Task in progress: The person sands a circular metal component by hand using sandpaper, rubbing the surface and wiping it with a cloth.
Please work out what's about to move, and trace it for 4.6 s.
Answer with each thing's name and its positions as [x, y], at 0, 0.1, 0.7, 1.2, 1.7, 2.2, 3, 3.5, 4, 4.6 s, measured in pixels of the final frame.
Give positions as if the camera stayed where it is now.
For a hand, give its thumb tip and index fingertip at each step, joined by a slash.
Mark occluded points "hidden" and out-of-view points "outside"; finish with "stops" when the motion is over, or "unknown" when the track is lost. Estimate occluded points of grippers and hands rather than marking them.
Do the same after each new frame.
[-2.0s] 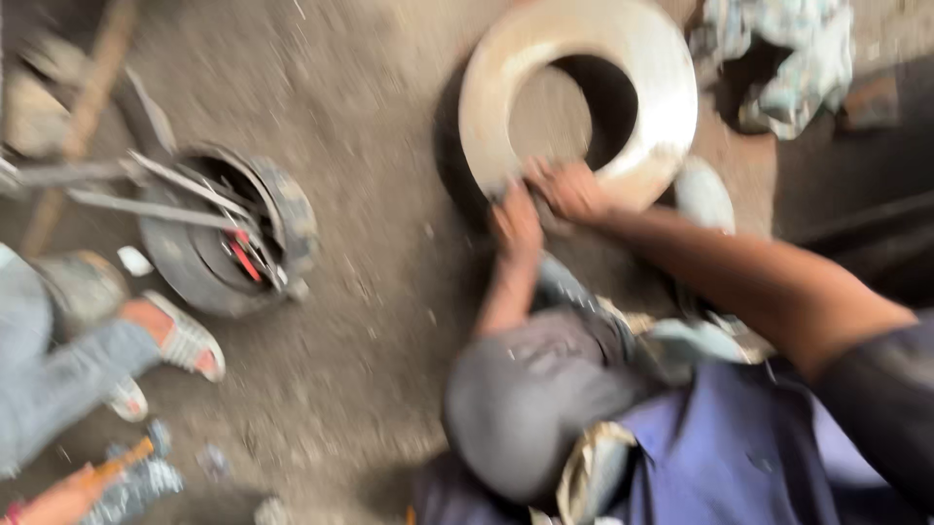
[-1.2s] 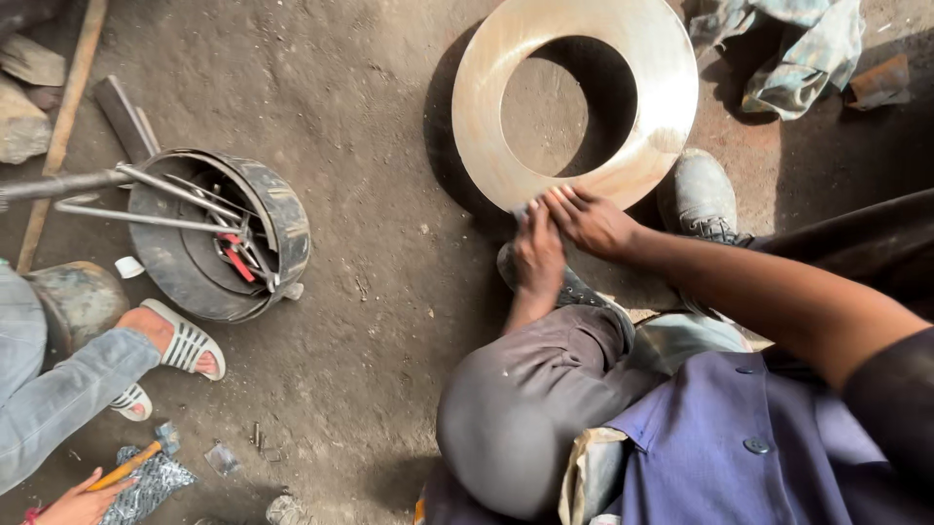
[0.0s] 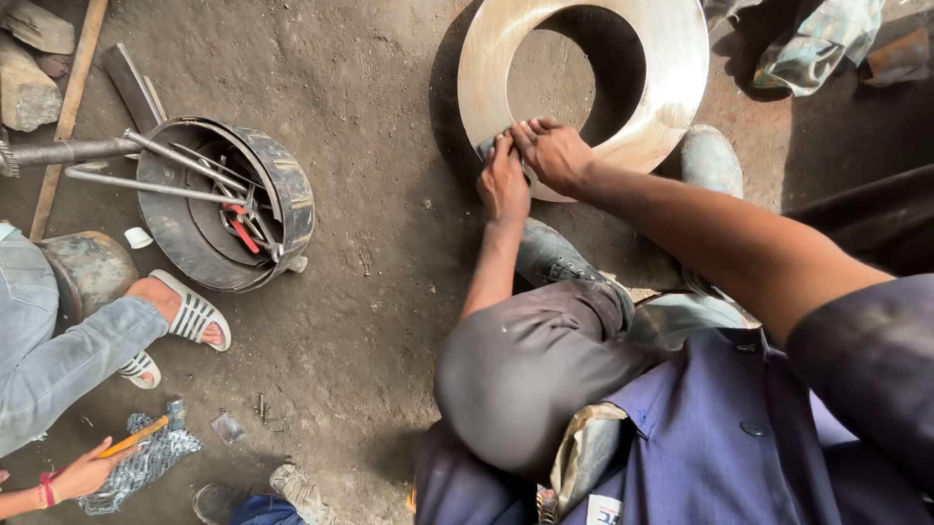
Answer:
small grey piece of sandpaper: [499, 144] [523, 163] [534, 208] [528, 202] [550, 238] [659, 161] [677, 172] [672, 171] [662, 170] [661, 192]
left hand: [516, 158]/[515, 143] [536, 181]/[532, 162] [542, 219]/[541, 199] [540, 215]/[545, 204] [538, 234]/[547, 227] [548, 208]/[505, 156] [546, 209]/[511, 149] [544, 209]/[511, 148] [537, 211]/[510, 147] [532, 213]/[509, 159]
right hand: [535, 166]/[523, 137] [556, 188]/[537, 159] [560, 222]/[544, 191] [554, 220]/[550, 188] [574, 247]/[559, 229] [660, 189]/[636, 161] [690, 200]/[645, 185] [683, 207]/[635, 188] [682, 206]/[630, 195] [667, 211]/[627, 203]

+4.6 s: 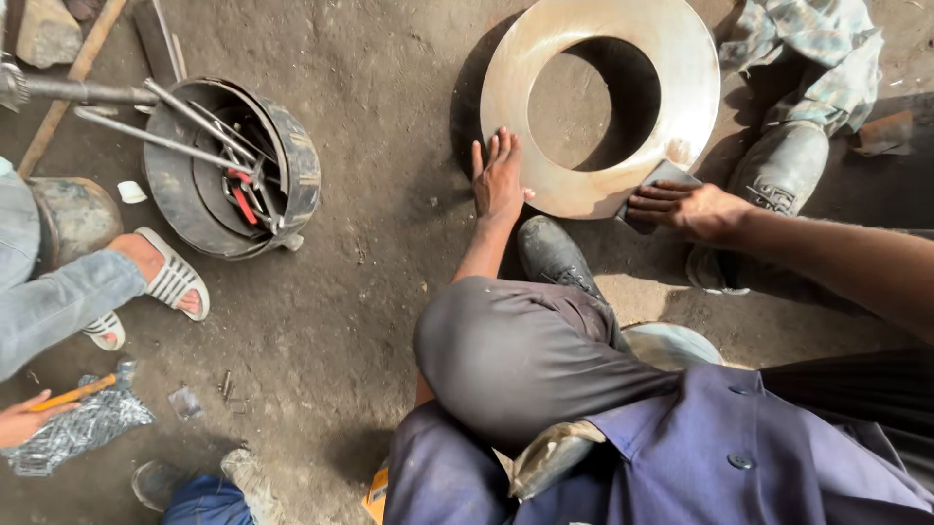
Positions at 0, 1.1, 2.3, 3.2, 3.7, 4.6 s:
small grey piece of sandpaper: [655, 195] [641, 193] [681, 166] [629, 203] [631, 200] [663, 161]
left hand: [527, 194]/[513, 137] [508, 173]/[514, 130] [515, 173]/[523, 129] [516, 173]/[522, 128] [519, 178]/[525, 131] [524, 169]/[527, 127]
right hand: [658, 215]/[621, 201] [655, 200]/[616, 191] [673, 193]/[654, 163] [637, 219]/[619, 184] [643, 217]/[620, 183] [678, 179]/[657, 145]

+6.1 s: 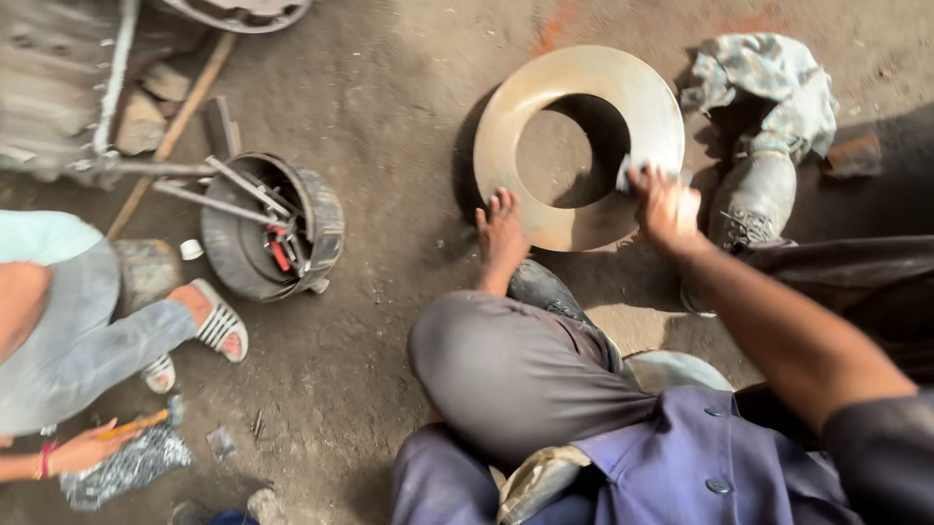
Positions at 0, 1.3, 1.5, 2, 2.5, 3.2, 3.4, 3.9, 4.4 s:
small grey piece of sandpaper: [645, 174] [488, 206] [486, 200] [463, 122] [476, 158] [484, 167] [472, 128] [498, 63] [536, 40]
left hand: [520, 235]/[512, 193] [474, 221]/[478, 208] [491, 221]/[487, 201] [465, 146]/[464, 143] [464, 171]/[462, 170] [503, 185]/[486, 158] [489, 132]/[475, 104] [515, 83]/[516, 56] [553, 47]/[545, 42]
right hand: [653, 196]/[631, 166] [510, 212]/[499, 206] [516, 217]/[499, 204] [492, 143]/[479, 132] [490, 161]/[487, 155] [595, 124]/[567, 112] [618, 137]/[587, 123] [639, 115]/[621, 108] [654, 94]/[644, 90]

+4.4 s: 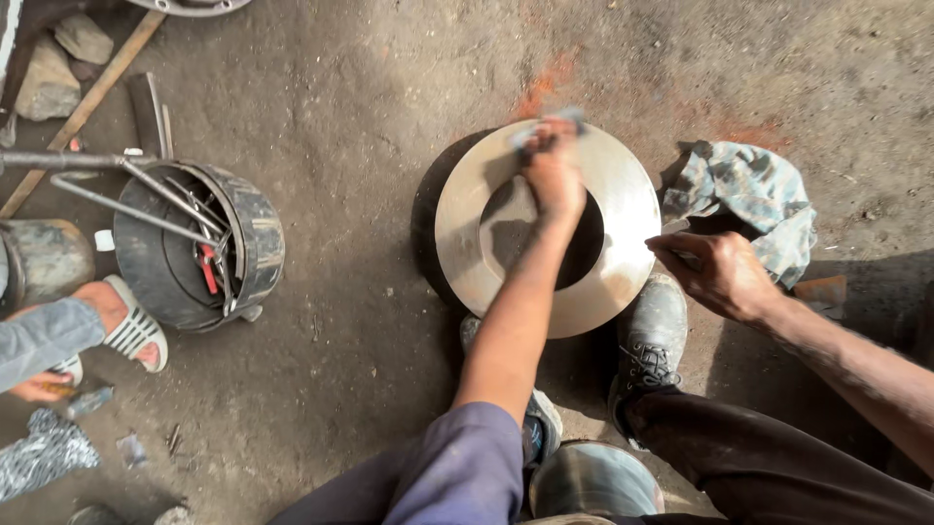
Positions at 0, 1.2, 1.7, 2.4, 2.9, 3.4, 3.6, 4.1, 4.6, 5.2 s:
small grey piece of sandpaper: [547, 131] [480, 132] [469, 135] [620, 203] [548, 290] [558, 266] [517, 267] [484, 268] [448, 225] [465, 227]
left hand: [564, 144]/[556, 134] [511, 149]/[510, 139] [506, 155]/[508, 131] [622, 223]/[635, 202] [559, 307]/[560, 285] [550, 268]/[553, 265] [524, 266]/[529, 264] [489, 276]/[485, 265] [460, 249]/[455, 226] [470, 243]/[473, 241]
right hand: [661, 258]/[652, 244] [663, 228]/[656, 206] [689, 221]/[687, 198] [656, 246]/[658, 211] [666, 234]/[651, 197] [506, 256]/[478, 220] [533, 294]/[512, 272] [499, 285]/[487, 261] [472, 253]/[461, 227] [494, 250]/[485, 229]

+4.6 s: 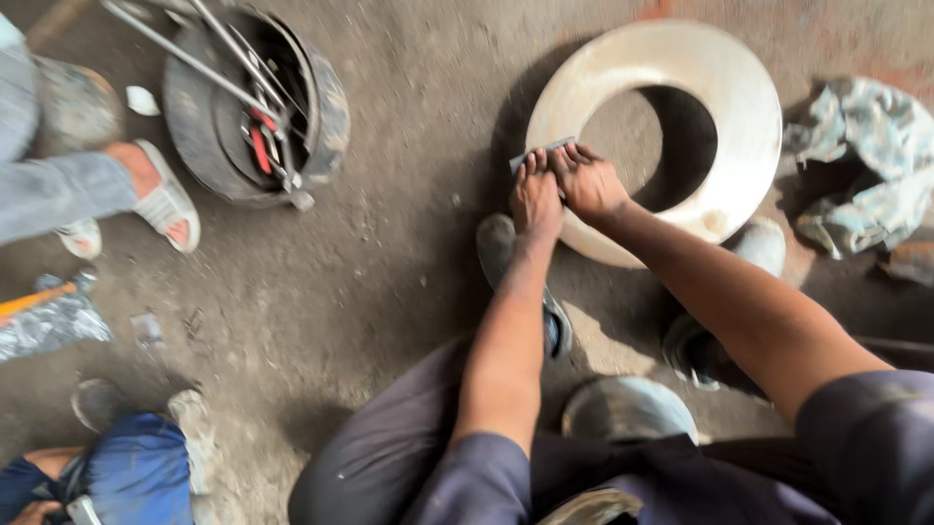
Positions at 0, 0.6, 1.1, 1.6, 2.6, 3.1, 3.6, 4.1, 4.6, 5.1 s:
small grey piece of sandpaper: [543, 153] [557, 161] [566, 205] [581, 236] [539, 224] [571, 162] [558, 132] [586, 42] [612, 60] [576, 95]
left hand: [550, 181]/[549, 156] [559, 178]/[560, 178] [564, 227]/[564, 227] [287, 142]/[270, 95] [477, 178]/[440, 121] [570, 183]/[570, 156] [552, 159]/[557, 131] [593, 68]/[593, 54] [593, 75]/[600, 56] [576, 117]/[591, 90]
right hand: [563, 188]/[557, 158] [583, 190]/[578, 166] [586, 224]/[585, 207] [608, 253]/[581, 223] [561, 241]/[541, 214] [590, 194]/[580, 161] [582, 174]/[575, 136] [610, 96]/[608, 61] [609, 97]/[606, 63] [599, 141]/[596, 109]

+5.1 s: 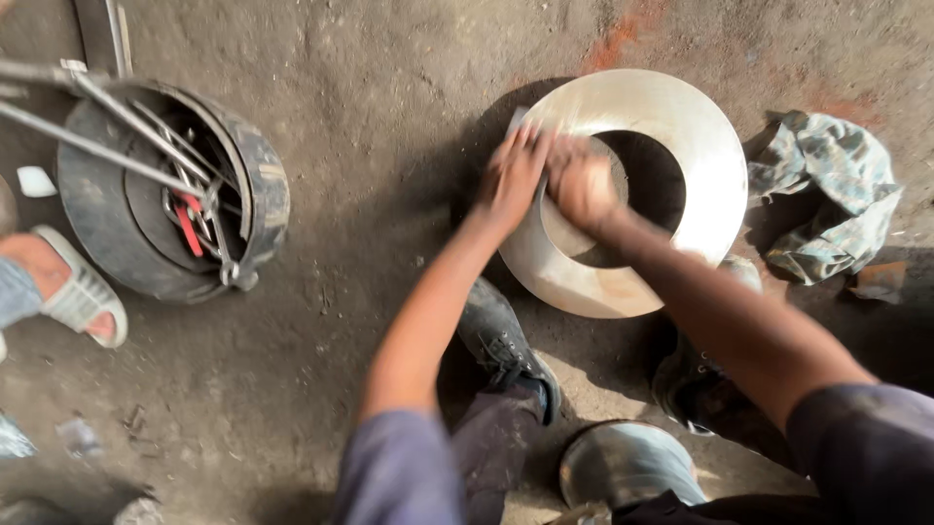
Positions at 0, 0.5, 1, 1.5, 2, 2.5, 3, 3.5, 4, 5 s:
small grey piece of sandpaper: [531, 128] [521, 233] [558, 251] [577, 268] [565, 242] [589, 244] [569, 244] [589, 261] [621, 285] [640, 263]
left hand: [532, 155]/[545, 126] [516, 248]/[522, 220] [552, 271]/[551, 244] [580, 282]/[582, 259] [570, 264]/[577, 245] [587, 273]/[595, 246] [572, 267]/[573, 239] [593, 290]/[596, 262] [603, 302]/[620, 278] [615, 285]/[635, 266]
right hand: [560, 174]/[555, 140] [541, 257]/[531, 224] [573, 283]/[562, 248] [595, 296]/[586, 261] [590, 276]/[580, 246] [599, 287]/[595, 244] [580, 278]/[570, 245] [600, 292]/[597, 262] [616, 313]/[620, 278] [627, 300]/[633, 267]

